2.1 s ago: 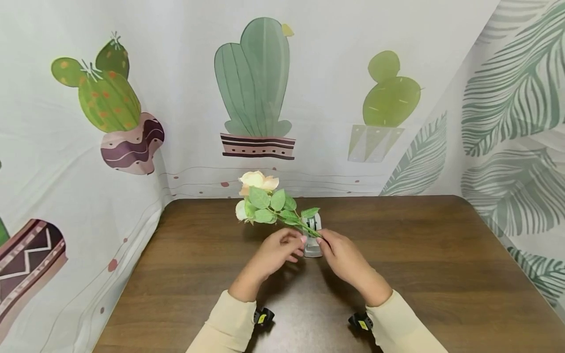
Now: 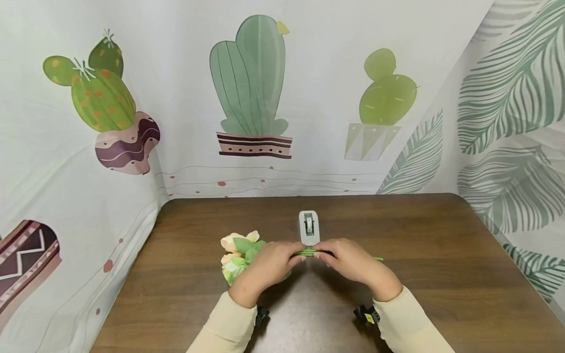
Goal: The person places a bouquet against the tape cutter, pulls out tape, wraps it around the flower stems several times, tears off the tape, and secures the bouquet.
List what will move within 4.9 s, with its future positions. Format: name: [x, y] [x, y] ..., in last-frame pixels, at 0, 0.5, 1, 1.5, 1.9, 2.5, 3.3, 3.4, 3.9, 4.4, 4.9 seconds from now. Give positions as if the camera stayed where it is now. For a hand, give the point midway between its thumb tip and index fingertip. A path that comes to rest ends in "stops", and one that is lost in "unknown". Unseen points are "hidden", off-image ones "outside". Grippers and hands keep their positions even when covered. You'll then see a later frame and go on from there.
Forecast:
bouquet of pale roses with green stems: [248, 253] [244, 261] stops
right hand: [306, 254] [306, 257] [308, 255] [309, 254] [310, 256] [313, 251] [310, 240] [309, 241] [307, 240] stops

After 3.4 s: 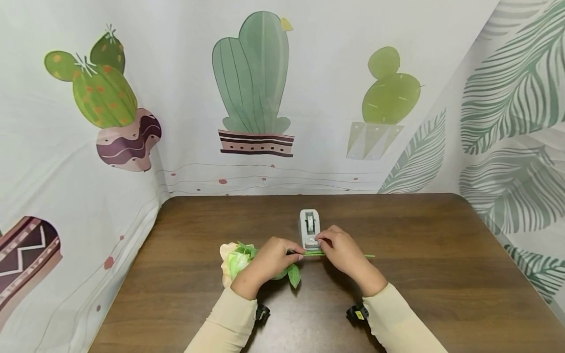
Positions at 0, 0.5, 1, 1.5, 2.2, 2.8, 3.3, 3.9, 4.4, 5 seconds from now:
bouquet of pale roses with green stems: [245, 259] [245, 258] [244, 258] [244, 258] [244, 259] [245, 258] [245, 257] [250, 255] [253, 254] [255, 253]
right hand: [310, 240] [308, 239] [307, 239] [305, 241] [306, 237] [311, 233] [311, 238] [312, 244] [312, 248] [311, 252]

